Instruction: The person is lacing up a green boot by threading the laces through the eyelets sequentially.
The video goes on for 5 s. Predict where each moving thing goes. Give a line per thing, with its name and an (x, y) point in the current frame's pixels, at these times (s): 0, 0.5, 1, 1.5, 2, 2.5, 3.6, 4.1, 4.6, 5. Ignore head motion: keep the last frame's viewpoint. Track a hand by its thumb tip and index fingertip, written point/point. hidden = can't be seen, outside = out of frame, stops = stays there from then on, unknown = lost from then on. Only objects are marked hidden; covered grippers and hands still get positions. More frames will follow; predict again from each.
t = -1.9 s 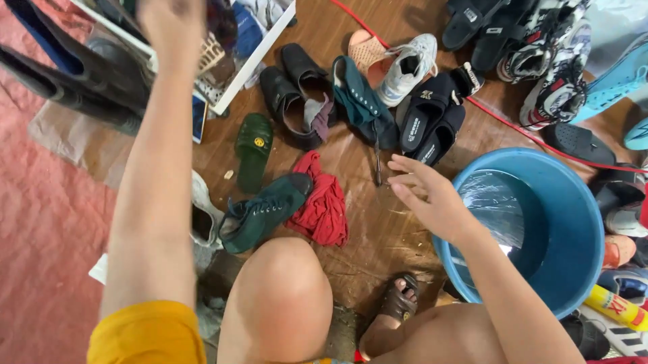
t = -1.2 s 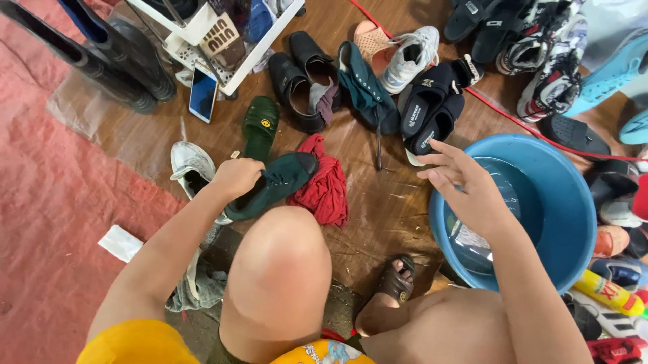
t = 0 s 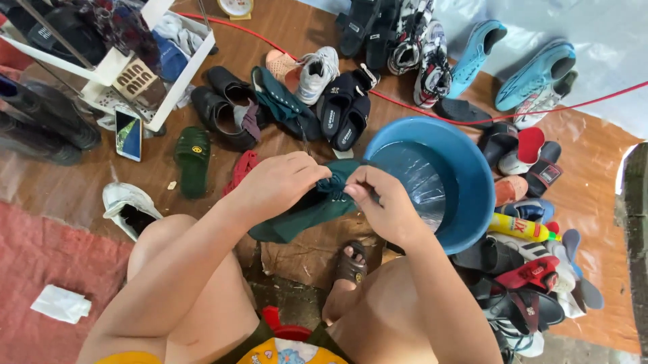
dark green lace-up boot: (312, 207) (315, 197) (320, 208) (322, 190) (323, 185) (344, 202) (367, 165) (349, 195) (345, 200) (336, 191)
left hand: (312, 178)/(326, 169) (317, 178)/(328, 170) (320, 186)/(332, 177) (268, 118)/(281, 101) (287, 145)/(284, 127) (343, 198)/(331, 181) (290, 128)/(292, 134) (352, 187)/(349, 178) (342, 179)/(334, 185) (326, 159)/(332, 161)
right hand: (349, 185)/(347, 190) (349, 169)/(351, 193) (323, 216)/(330, 188) (339, 188)/(343, 187) (341, 180)/(353, 179) (340, 178)/(355, 185) (389, 137)/(387, 159) (365, 158)/(362, 175) (356, 162)/(362, 179) (344, 178)/(366, 157)

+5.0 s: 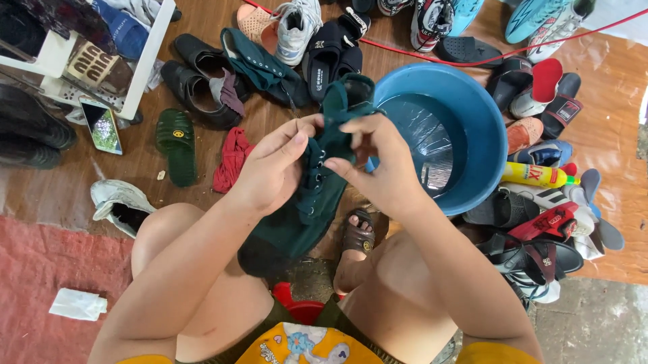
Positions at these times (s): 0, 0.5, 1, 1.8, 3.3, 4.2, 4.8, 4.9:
dark green lace-up boot: (312, 187) (314, 178) (320, 177) (343, 150) (332, 204) (317, 189) (314, 182) (312, 177)
left hand: (306, 138)/(314, 140) (310, 138)/(308, 149) (323, 160)/(303, 159) (331, 172)/(320, 171) (327, 186)/(315, 185) (309, 160)/(306, 169) (296, 156)/(287, 158) (292, 152)/(290, 160)
right hand: (330, 159)/(353, 131) (363, 130)/(366, 132) (350, 139)/(361, 142) (355, 130)/(367, 134) (357, 148)/(359, 161) (322, 173)/(328, 172) (338, 172)/(337, 171) (342, 169)/(341, 175)

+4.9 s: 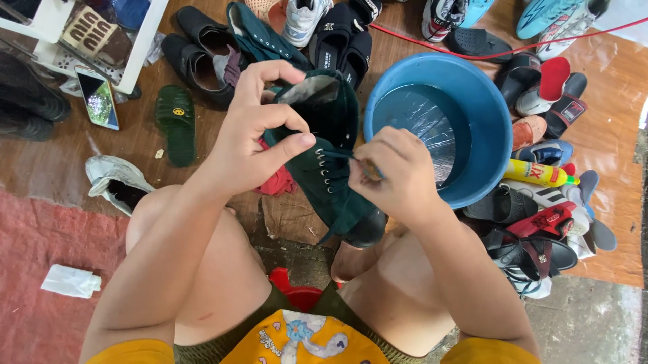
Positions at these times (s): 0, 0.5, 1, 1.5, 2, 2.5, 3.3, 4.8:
dark green lace-up boot: (329, 162) (307, 148) (307, 142) (303, 130) (295, 161) (297, 129) (317, 156) (307, 148)
left hand: (311, 134)/(307, 143) (311, 124)/(301, 131) (314, 124)/(302, 128) (300, 102)/(289, 110) (294, 94)/(291, 101) (271, 87)/(274, 97) (308, 127)/(304, 127) (306, 121)/(299, 120)
right hand: (358, 155)/(358, 161) (315, 164)/(324, 147) (318, 143)/(328, 132) (330, 163)/(330, 164) (319, 285)/(352, 246) (356, 325)/(305, 289) (318, 148)/(329, 145) (314, 144)/(322, 154)

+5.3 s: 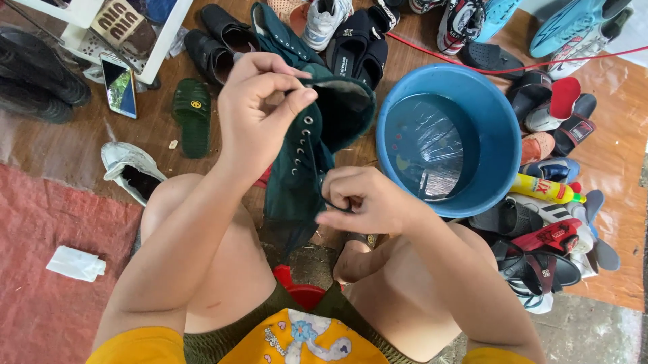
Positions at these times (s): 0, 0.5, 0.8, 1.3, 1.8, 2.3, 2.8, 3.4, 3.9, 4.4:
dark green lace-up boot: (309, 152) (334, 136) (335, 141) (317, 127) (332, 152) (337, 167) (347, 164) (341, 161) (364, 204) (368, 195)
left hand: (309, 88)/(307, 90) (340, 117)/(334, 118) (331, 100)/(323, 106) (306, 84)/(305, 90) (324, 103)/(323, 105) (350, 133)/(340, 130) (341, 122)/(337, 127) (322, 98)/(324, 105) (322, 100)/(322, 95) (380, 189)/(377, 181)
right hand: (320, 226)/(355, 213) (330, 154)/(340, 147) (326, 191)/(327, 196) (351, 257)/(325, 228) (348, 159)/(355, 166) (453, 142)/(367, 117) (519, 163)/(406, 151) (363, 192)/(369, 130) (388, 123)/(383, 149) (417, 111)/(392, 151)

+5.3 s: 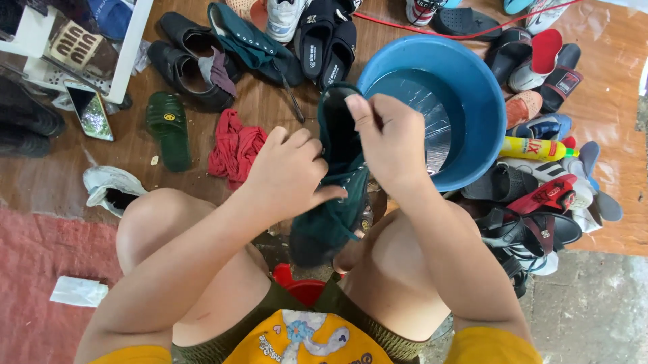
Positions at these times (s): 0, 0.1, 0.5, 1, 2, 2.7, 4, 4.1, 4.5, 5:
dark green lace-up boot: (336, 182) (333, 172) (323, 153) (337, 161) (338, 144) (349, 156) (369, 152) (370, 153) (363, 158) (364, 144)
left hand: (349, 198)/(313, 173) (346, 182)/(314, 167) (271, 101)/(294, 125) (307, 154)/(321, 147) (210, 130)/(258, 150) (299, 192)/(260, 204) (351, 161)/(351, 144) (357, 163)/(361, 148) (368, 153)/(349, 160) (358, 148)/(354, 144)
right hand: (357, 95)/(363, 129) (355, 98)/(364, 127) (377, 78)/(375, 118) (364, 87)/(371, 117) (392, 62)/(388, 102) (388, 57)/(405, 99) (411, 65)/(404, 109) (408, 66)/(402, 110) (393, 69)/(388, 109) (387, 67)/(385, 111)

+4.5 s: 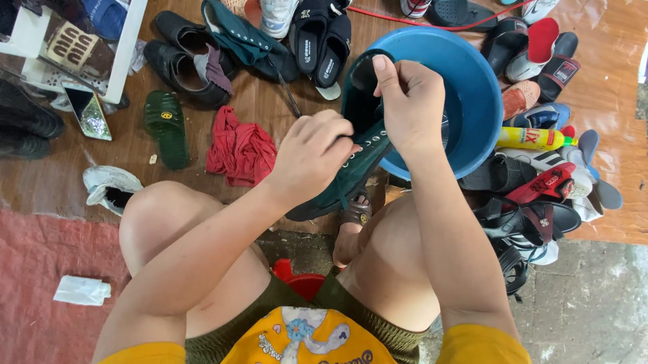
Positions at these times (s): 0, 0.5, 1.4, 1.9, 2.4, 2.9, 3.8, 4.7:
dark green lace-up boot: (354, 147) (355, 134) (359, 148) (338, 142) (356, 145) (346, 142) (345, 147) (335, 157)
left hand: (359, 142)/(341, 150) (350, 138)/(346, 134) (346, 178)/(341, 151) (294, 141)/(308, 133) (323, 186)/(329, 161) (269, 233)/(250, 230) (312, 133)/(319, 118) (302, 91)/(322, 90)
right hand: (381, 57)/(378, 98) (375, 55)/(375, 100) (395, 49)/(399, 86) (379, 54)/(398, 91) (371, 60)/(392, 95) (384, 55)/(405, 90) (383, 59)/(384, 101) (343, 87)/(374, 118)

